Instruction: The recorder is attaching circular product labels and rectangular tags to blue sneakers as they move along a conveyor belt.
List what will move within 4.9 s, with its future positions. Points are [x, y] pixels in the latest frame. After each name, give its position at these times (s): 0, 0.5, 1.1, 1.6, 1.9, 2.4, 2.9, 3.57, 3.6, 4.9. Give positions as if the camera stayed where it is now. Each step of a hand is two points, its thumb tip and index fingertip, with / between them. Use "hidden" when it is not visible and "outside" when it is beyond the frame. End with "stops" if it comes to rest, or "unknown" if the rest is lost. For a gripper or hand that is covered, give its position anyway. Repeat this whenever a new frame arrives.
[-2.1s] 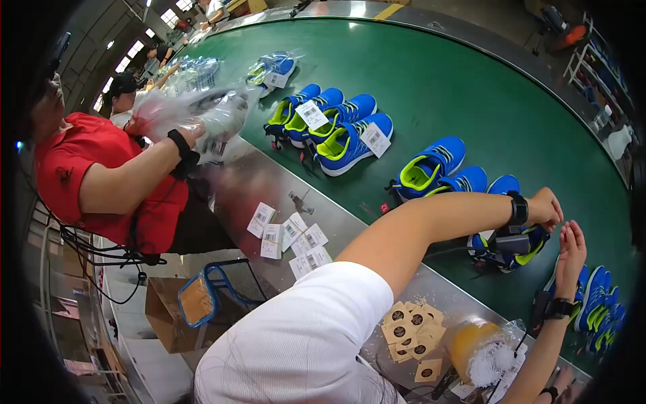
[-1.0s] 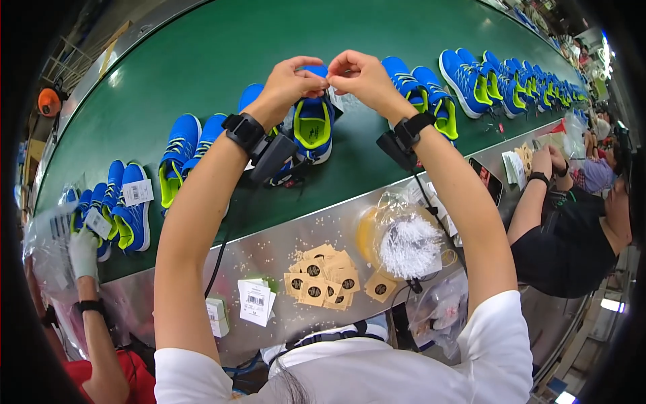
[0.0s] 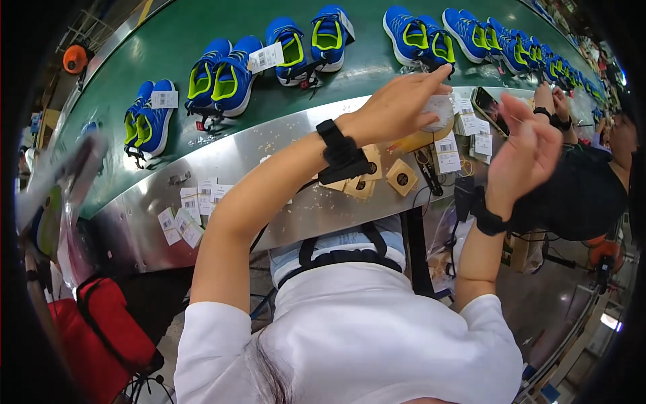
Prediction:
white and green barcode tag: hidden [282, 177] [281, 170] [338, 205] [337, 178] [348, 176] [332, 151] [367, 156] [369, 160] [488, 92]
brown tag with round black logo: hidden hidden [354, 165] [363, 205] [360, 192] [354, 172] [347, 151] [377, 152] [377, 153] [498, 80]
thin plastic loop fastener: [502, 106] hidden hidden hidden [372, 169] [361, 165] [354, 164] hidden hidden hidden
left hand: [434, 116]/[450, 64] [285, 151]/[269, 149] [280, 160]/[277, 162] [333, 191]/[329, 184] [334, 169]/[327, 155] [348, 170]/[340, 159] [347, 174]/[351, 169] [188, 147]/[185, 124] [181, 146]/[178, 124] unknown
right hand: [526, 120]/[531, 114] [354, 181]/[361, 168] [368, 166]/[370, 163] [364, 203]/[358, 198] [382, 170]/[378, 148] [366, 173]/[363, 147] [364, 167]/[357, 154] [382, 167]/[381, 158] [381, 168]/[381, 158] [501, 59]/[497, 51]

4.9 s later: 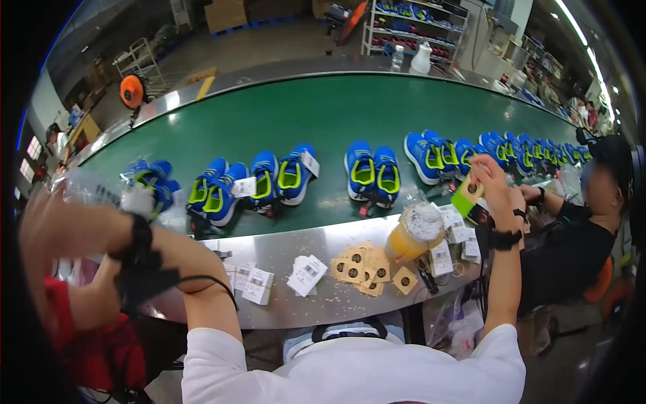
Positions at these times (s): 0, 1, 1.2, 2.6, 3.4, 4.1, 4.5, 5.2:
pair of blue sneakers: [281, 177] [334, 161] [336, 158] [279, 176] stops
pair of blue sneakers: [371, 174] [397, 163] [389, 163] [377, 167] [362, 154] [362, 154] [362, 154] [344, 158]
white and green barcode tag: [462, 202] hidden hidden hidden [389, 149] [381, 154] [376, 158] [359, 169]
thin plastic loop fastener: hidden hidden hidden [397, 138] [391, 146] [381, 146] [375, 146] hidden
right hand: [474, 167]/[470, 161] [406, 176]/[415, 174] [405, 169]/[403, 170] [399, 139]/[399, 137] [395, 141]/[395, 138] [384, 142]/[386, 138] [377, 144]/[377, 141] [424, 166]/[440, 164]

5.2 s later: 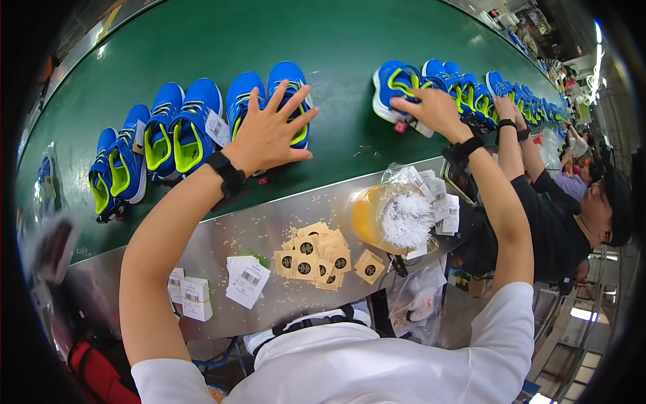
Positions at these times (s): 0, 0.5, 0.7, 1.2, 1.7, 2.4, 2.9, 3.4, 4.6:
pair of blue sneakers: [268, 106] [262, 113] [259, 122] [255, 132] stops
pair of blue sneakers: [402, 91] [336, 103] stops
pair of blue sneakers: [449, 83] [449, 83] [449, 83] [449, 83] [449, 83] [449, 83] [449, 83] [449, 83] [425, 104]
white and green barcode tag: [248, 282] [248, 282] [248, 282] [255, 278] [261, 274] [295, 292] [322, 277] [310, 253] hidden
brown tag with round black logo: hidden hidden hidden hidden [317, 251] [322, 284] [327, 273] [332, 260] hidden
thin plastic loop fastener: hidden hidden hidden [486, 284] hidden hidden [343, 272] [342, 264] hidden
left hand: [307, 153]/[314, 109] [294, 148]/[306, 106] [292, 149]/[306, 106] [404, 233]/[435, 215] [266, 251]/[250, 236] [289, 281]/[291, 278] [320, 271]/[315, 256] [326, 273]/[334, 272] [268, 187]/[271, 179]
right hand: [393, 105]/[412, 101] [408, 129]/[405, 116] [418, 226]/[415, 212] [516, 298]/[510, 289] [324, 257]/[326, 240] [336, 287]/[328, 289] [345, 274]/[348, 249] [354, 264]/[346, 253] [430, 116]/[439, 116]

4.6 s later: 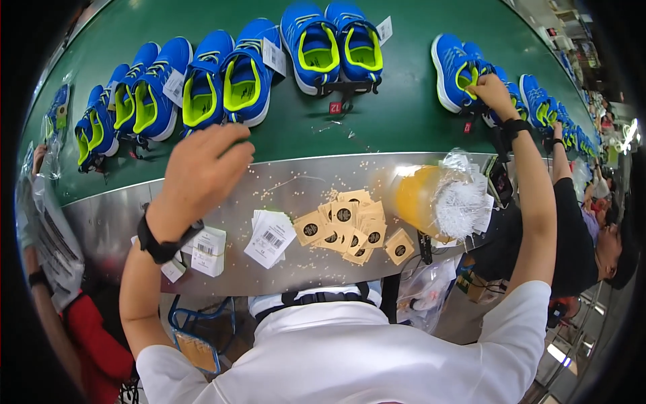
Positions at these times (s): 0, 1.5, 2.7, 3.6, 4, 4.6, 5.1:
pair of blue sneakers: [462, 73] [389, 83] [301, 117] stops
white and green barcode tag: hidden [431, 86] [412, 64] [392, 62] [378, 63] [356, 65] [356, 65]
thin plastic loop fastener: hidden [424, 62] [423, 36] [396, 35] [389, 38] hidden hidden
thin plastic loop fastener: hidden hidden hidden hidden hidden [313, 175] [352, 286]
left hand: [241, 161]/[243, 152] [408, 53]/[411, 57] [414, 34]/[412, 31] [395, 37]/[384, 17] [390, 42]/[383, 20] [296, 172]/[296, 163] [354, 262]/[352, 261]
right hand: [466, 88]/[476, 91] [429, 65]/[426, 60] [436, 34]/[427, 25] [407, 30]/[401, 20] [395, 37]/[395, 24] [499, 235]/[502, 231] [363, 300]/[366, 298]

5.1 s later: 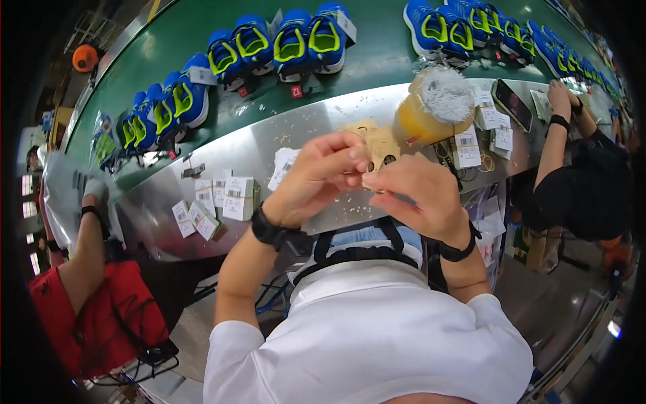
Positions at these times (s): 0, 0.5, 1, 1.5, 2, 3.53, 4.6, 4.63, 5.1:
pair of blue sneakers: [439, 28] [439, 28] [439, 28] [439, 28] [439, 28] [439, 28] [406, 33] [401, 31] [342, 19]
pair of blue sneakers: [479, 18] [479, 18] [479, 18] [479, 18] [479, 18] [479, 18] [479, 18] [479, 18] [406, 36]
white and green barcode tag: [287, 165] [287, 165] [299, 163] [298, 161] [333, 184] [374, 146] [504, 70] [498, 68] [476, 57]
brown tag with round black logo: [324, 157] [324, 157] [332, 154] [356, 148] [358, 177] [381, 146] hidden hidden hidden
thin plastic loop fastener: [363, 175] [379, 219] hidden hidden hidden [380, 157] hidden hidden hidden
left hand: [359, 148]/[359, 151] [304, 178]/[306, 185] [302, 164]/[282, 161] [298, 156]/[290, 162] [328, 170]/[334, 169] [368, 168]/[370, 159] [422, 73]/[416, 63] [420, 72]/[414, 62] [363, 40]/[352, 32]
right hand: [380, 192]/[380, 182] [386, 222]/[386, 216] [344, 163]/[351, 143] [370, 143]/[374, 144] [381, 193]/[370, 188] [391, 156]/[384, 138] [485, 47]/[487, 51] [478, 42]/[485, 47] [420, 47]/[430, 50]

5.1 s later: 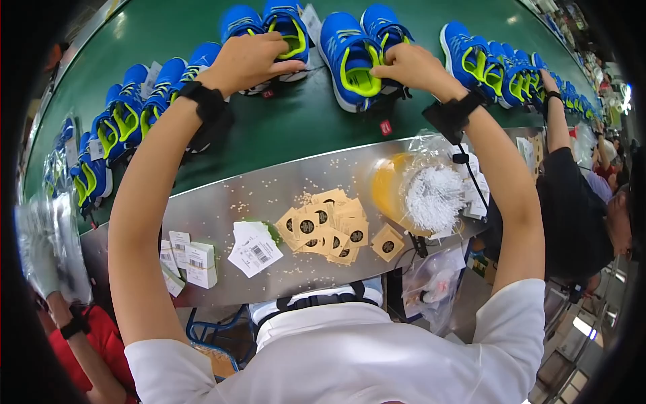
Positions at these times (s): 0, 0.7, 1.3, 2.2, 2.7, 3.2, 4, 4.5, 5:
pair of blue sneakers: [264, 40] [226, 43] stops
pair of blue sneakers: [365, 59] [369, 69] [353, 70] [324, 74] stops
white and green barcode tag: [459, 82] [411, 59] [396, 48] [370, 30] [366, 42] [356, 43] [345, 47] [327, 46] [314, 44]
thin plastic loop fastener: hidden [406, 38] [380, 26] [374, 22] [371, 26] [359, 30] [341, 32] [321, 29] [308, 25]
left hand: [300, 63]/[287, 49] [380, 36]/[377, 37] [376, 27]/[371, 28] [363, 18]/[366, 16] [366, 26]/[364, 13] [360, 29]/[359, 17] [338, 36]/[336, 16] [319, 29]/[317, 7] [304, 24]/[302, 1]
right hand: [385, 67]/[399, 68] [416, 40]/[414, 38] [383, 30]/[381, 29] [397, 17]/[385, 10] [378, 25]/[373, 11] [365, 27]/[360, 19] [343, 25]/[340, 20] [323, 27]/[322, 21] [309, 18]/[308, 12]

